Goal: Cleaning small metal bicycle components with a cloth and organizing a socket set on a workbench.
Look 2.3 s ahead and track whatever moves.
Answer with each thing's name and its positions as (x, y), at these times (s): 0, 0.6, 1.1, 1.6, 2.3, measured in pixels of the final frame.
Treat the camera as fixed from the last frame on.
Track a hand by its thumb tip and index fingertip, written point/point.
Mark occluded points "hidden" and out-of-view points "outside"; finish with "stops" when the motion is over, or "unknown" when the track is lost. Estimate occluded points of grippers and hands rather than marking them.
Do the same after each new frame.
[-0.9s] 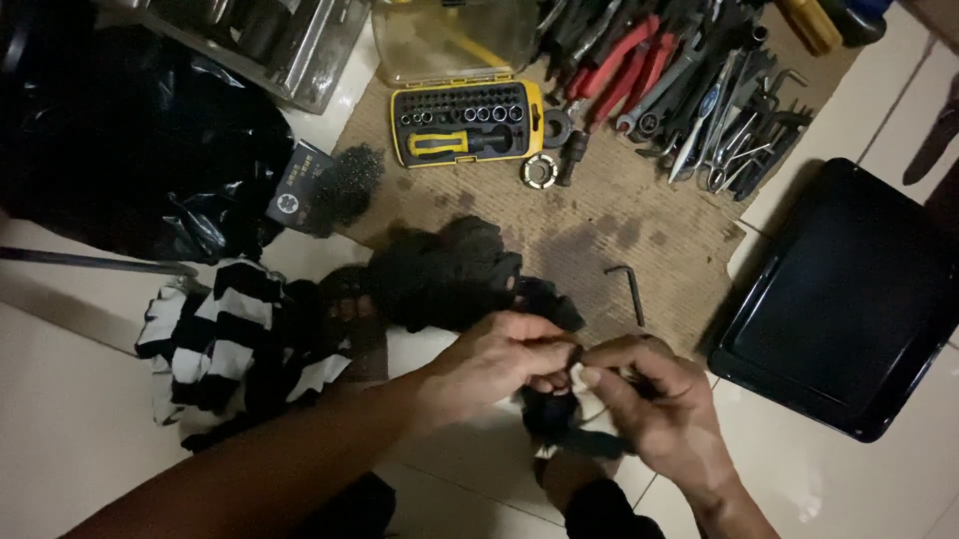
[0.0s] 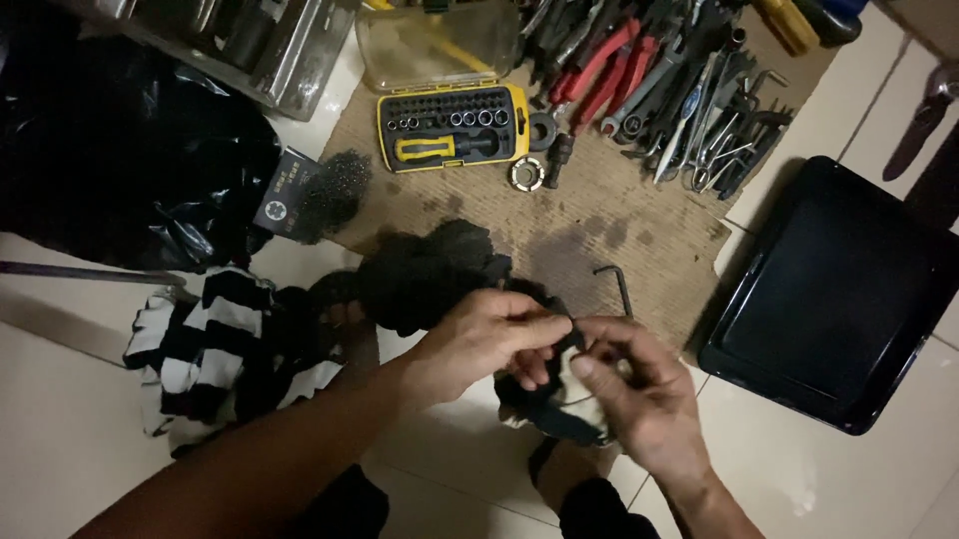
black and cream cleaning cloth: (566, 397) (598, 384) (598, 382) (591, 382) (568, 392)
small dark metal bicycle part: (572, 326) (587, 352) (579, 354) (575, 362) (571, 347)
left hand: (564, 327)/(561, 341) (583, 344)/(571, 350) (573, 353)/(570, 365) (568, 359)/(572, 356) (568, 358)/(559, 358)
right hand: (577, 369)/(581, 330) (575, 378)/(594, 336) (579, 377)/(608, 336) (573, 375)/(588, 342) (584, 360)/(576, 340)

